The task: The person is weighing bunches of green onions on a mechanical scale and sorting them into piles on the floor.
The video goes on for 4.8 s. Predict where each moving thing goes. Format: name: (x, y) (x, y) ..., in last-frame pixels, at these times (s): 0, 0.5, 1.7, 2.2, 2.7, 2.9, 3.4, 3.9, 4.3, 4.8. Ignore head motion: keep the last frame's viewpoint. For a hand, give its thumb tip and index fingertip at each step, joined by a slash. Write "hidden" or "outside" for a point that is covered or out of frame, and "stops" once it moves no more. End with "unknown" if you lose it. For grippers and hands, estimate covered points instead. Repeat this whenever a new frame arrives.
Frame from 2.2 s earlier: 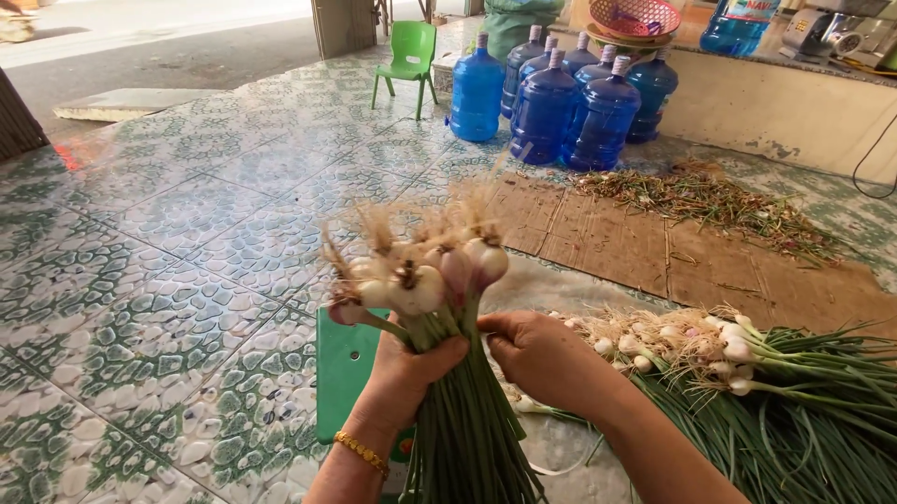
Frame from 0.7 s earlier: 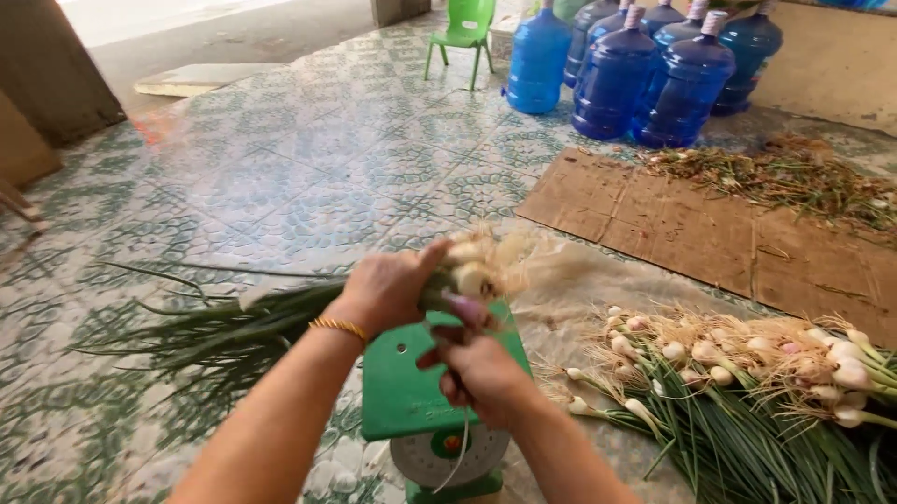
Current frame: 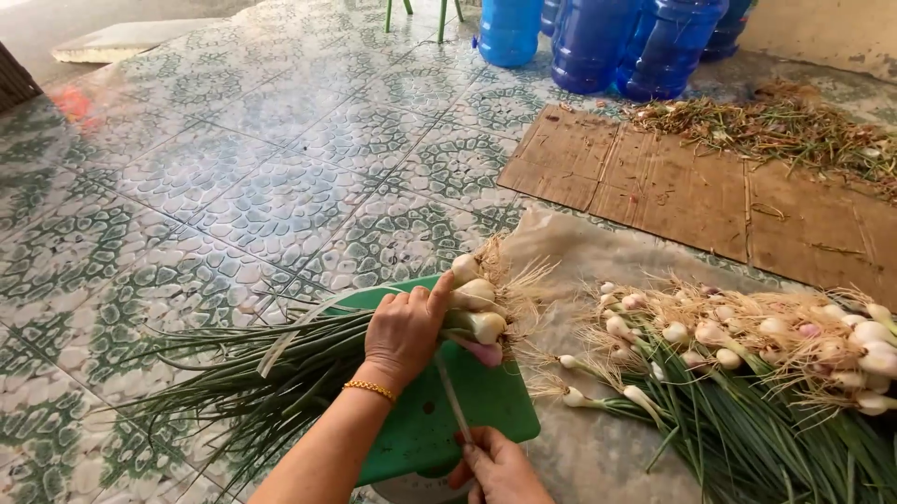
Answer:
bunch of green onions with white and purple bulbs: (357, 340) (355, 332) (379, 344) (369, 346) (348, 343) (350, 342) (361, 335) (356, 346) stops
thin pale tying strip: (454, 402) (428, 407) hidden (467, 415) (466, 407) (459, 396) (441, 367) (430, 388) (452, 433) (452, 433)
left hand: (428, 304)/(448, 275) (417, 333)/(433, 262) (445, 351)/(459, 282) (450, 355)/(448, 302) (451, 379)/(425, 287) (445, 350)/(428, 294) (431, 344)/(430, 303) (435, 363)/(436, 310) (440, 369)/(439, 298) (443, 375)/(442, 293)
right hand: (467, 441)/(454, 442) (449, 461)/(437, 466) (446, 388)/(446, 349) (452, 306)/(437, 283) (445, 301)/(434, 286) (442, 344)/(429, 301) (442, 409)/(438, 390) (427, 413)/(422, 402) (482, 400)/(473, 384) (511, 356)/(498, 344)

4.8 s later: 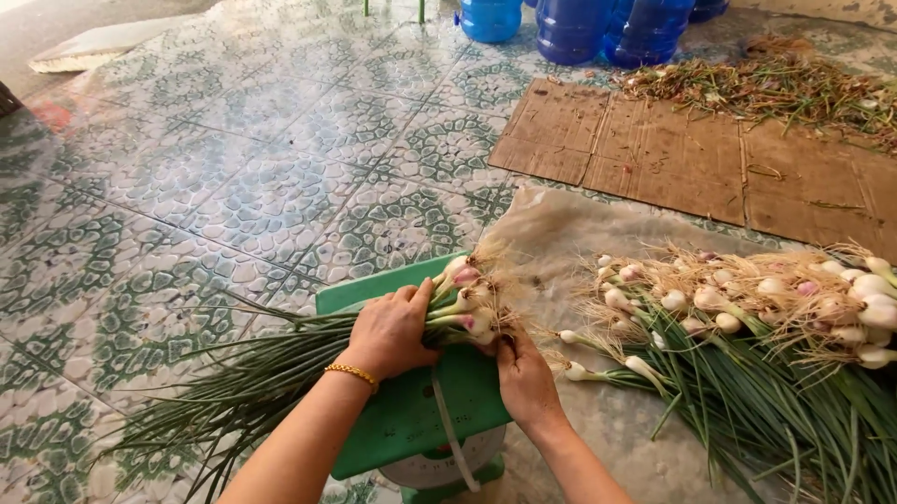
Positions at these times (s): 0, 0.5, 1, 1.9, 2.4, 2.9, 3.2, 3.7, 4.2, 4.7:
left hand: (438, 359)/(431, 278) (457, 373)/(445, 270) (457, 382)/(449, 271) (452, 370)/(450, 275) (456, 365)/(446, 272) (452, 354)/(448, 272) (449, 346)/(448, 271) (450, 352)/(446, 275) (458, 372)/(449, 254) (456, 376)/(452, 259)
right hand: (503, 336)/(491, 325) (464, 281)/(480, 254) (486, 295)/(493, 271) (473, 362)/(503, 293) (467, 292)/(471, 270) (464, 286)/(474, 280) (459, 312)/(482, 263) (463, 312)/(475, 277) (462, 331)/(499, 278) (464, 338)/(504, 285)

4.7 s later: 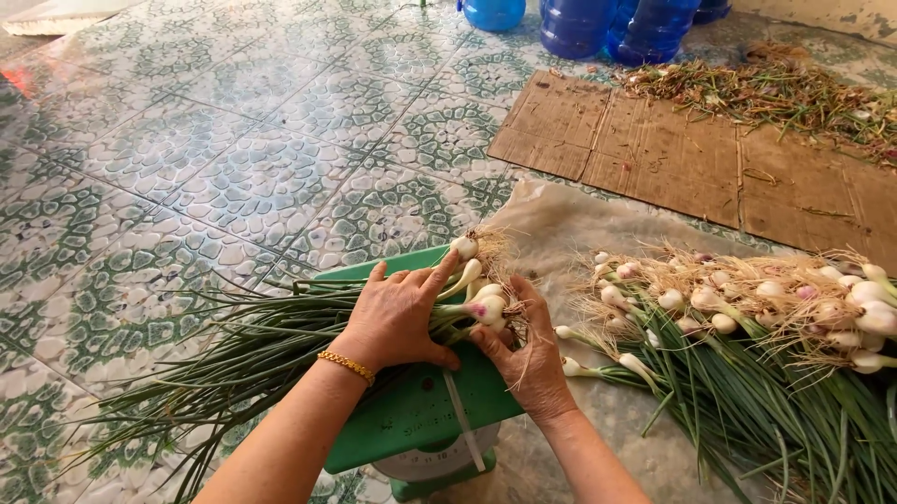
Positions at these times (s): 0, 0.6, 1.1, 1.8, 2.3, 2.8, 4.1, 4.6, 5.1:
bunch of green onions with white and purple bulbs: (343, 322) (341, 320) (344, 323) (434, 281) stops
bunch of green onions with large white bulbs: hidden hidden hidden hidden hidden hidden (806, 412) (816, 414) (758, 402)
left hand: (458, 366)/(458, 246) (465, 370)/(458, 248) (456, 289)/(437, 297) (455, 283)/(452, 252) (715, 391)/(735, 345) (828, 412)/(804, 382) (801, 344)/(804, 347) (839, 351)/(835, 353) (777, 364)/(759, 350)
right hand: (468, 328)/(511, 274) (485, 344)/(529, 274) (483, 347)/(521, 283) (494, 363)/(542, 265) (865, 373)/(850, 354) outside (807, 375)/(811, 384) (849, 358)/(840, 351) (835, 347)/(788, 318)

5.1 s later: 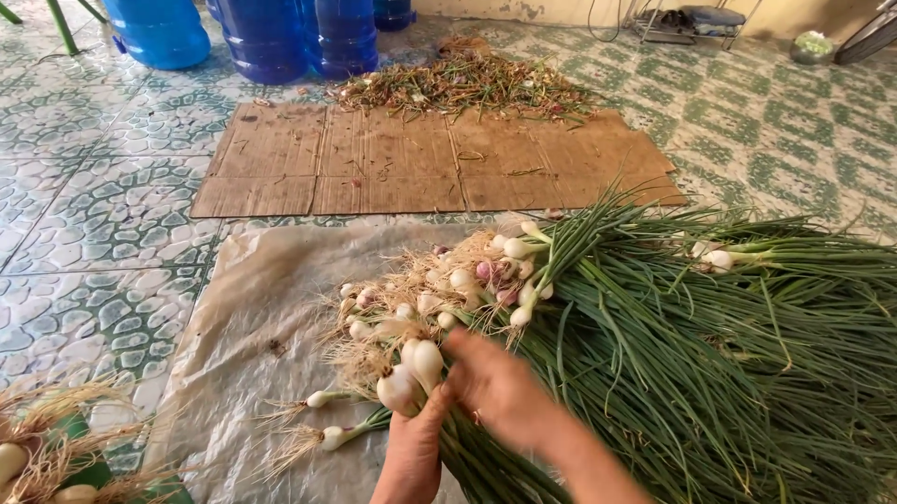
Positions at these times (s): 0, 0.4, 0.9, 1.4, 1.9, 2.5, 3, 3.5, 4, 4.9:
bunch of green onions with large white bulbs: (451, 434) (447, 431) (448, 428) (434, 415) (448, 417) (475, 416) (479, 430) (472, 438) (422, 466) (438, 476)
left hand: (451, 387)/(447, 369) (449, 385)/(456, 391) (451, 388)/(464, 395) (439, 385)/(454, 393) (448, 381)/(450, 369) (468, 376)/(471, 366) (476, 385)/(476, 373) (473, 397)/(478, 386) (428, 431)/(402, 378) (435, 448)/(406, 400)
right hand: (467, 362)/(449, 331) (544, 299)/(526, 292) (577, 233)/(551, 227) (566, 264)/(536, 269) (539, 219)/(552, 227) (544, 274)/(545, 253) (547, 303)/(538, 291) (518, 331)/(521, 316) (416, 399)/(424, 340) (453, 433)/(430, 391)

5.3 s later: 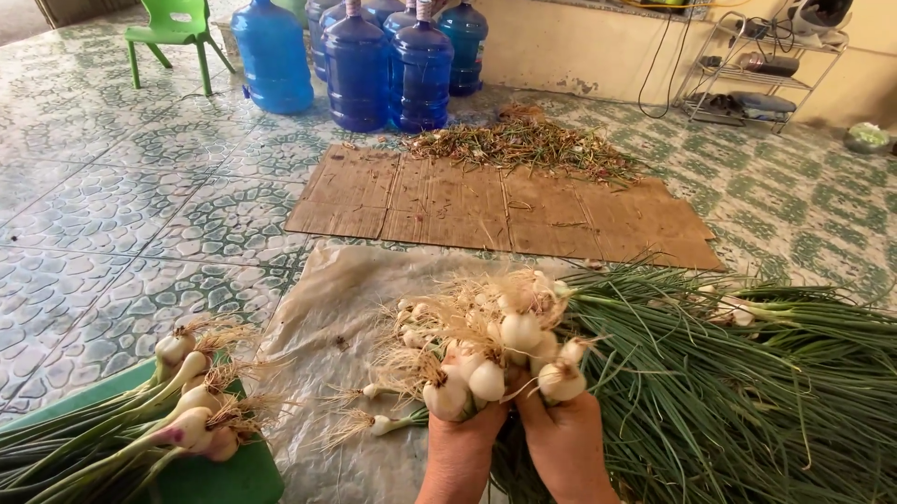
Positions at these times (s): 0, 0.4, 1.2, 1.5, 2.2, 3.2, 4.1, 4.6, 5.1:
bunch of green onions with large white bulbs: (505, 409) (497, 410) (501, 412) (470, 414) (478, 430) (521, 412) (484, 415) (477, 413) (472, 421)
left hand: (514, 378)/(495, 343) (501, 368)/(486, 366) (539, 447)/(519, 350) (510, 409)/(490, 374) (537, 417)/(517, 372) (524, 398)/(492, 331) (469, 387)/(475, 397) (467, 376)/(476, 385) (472, 384)/(490, 359)
right hand: (515, 378)/(509, 376) (506, 385)/(508, 368) (517, 393)/(480, 355) (508, 431)/(477, 352) (481, 434)/(468, 368) (518, 382)/(511, 360) (482, 408)/(481, 363) (472, 400)/(478, 373) (467, 418)/(460, 384)

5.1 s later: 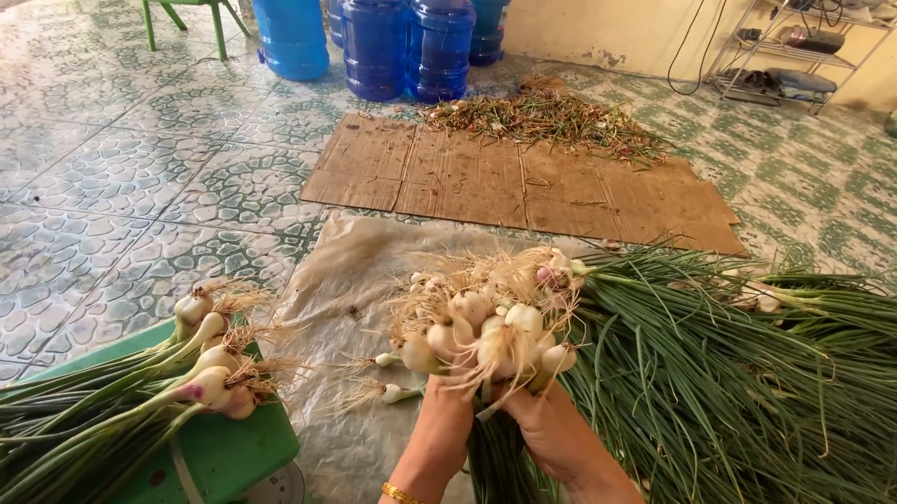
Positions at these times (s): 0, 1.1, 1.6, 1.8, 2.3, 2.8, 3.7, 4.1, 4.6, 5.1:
bunch of green onions with large white bulbs: (491, 389) (486, 392) (503, 381) (500, 387) (481, 381) (497, 386) (445, 390) (444, 373) stops
left hand: (493, 352)/(511, 329) (469, 366)/(462, 330) (501, 372)/(494, 353) (510, 373)/(495, 335) (485, 358)/(472, 329) (510, 416)/(515, 328) (446, 371)/(449, 363) (470, 370)/(460, 351) (470, 373)/(465, 360) (464, 364)/(463, 361)
right hand: (486, 387)/(478, 354) (512, 360)/(500, 357) (519, 347)/(512, 335) (504, 348)/(497, 330) (486, 371)/(488, 338) (506, 359)/(481, 332) (604, 273)/(589, 258) (634, 292)/(627, 294) (602, 270)/(581, 264) (668, 344)/(620, 320)

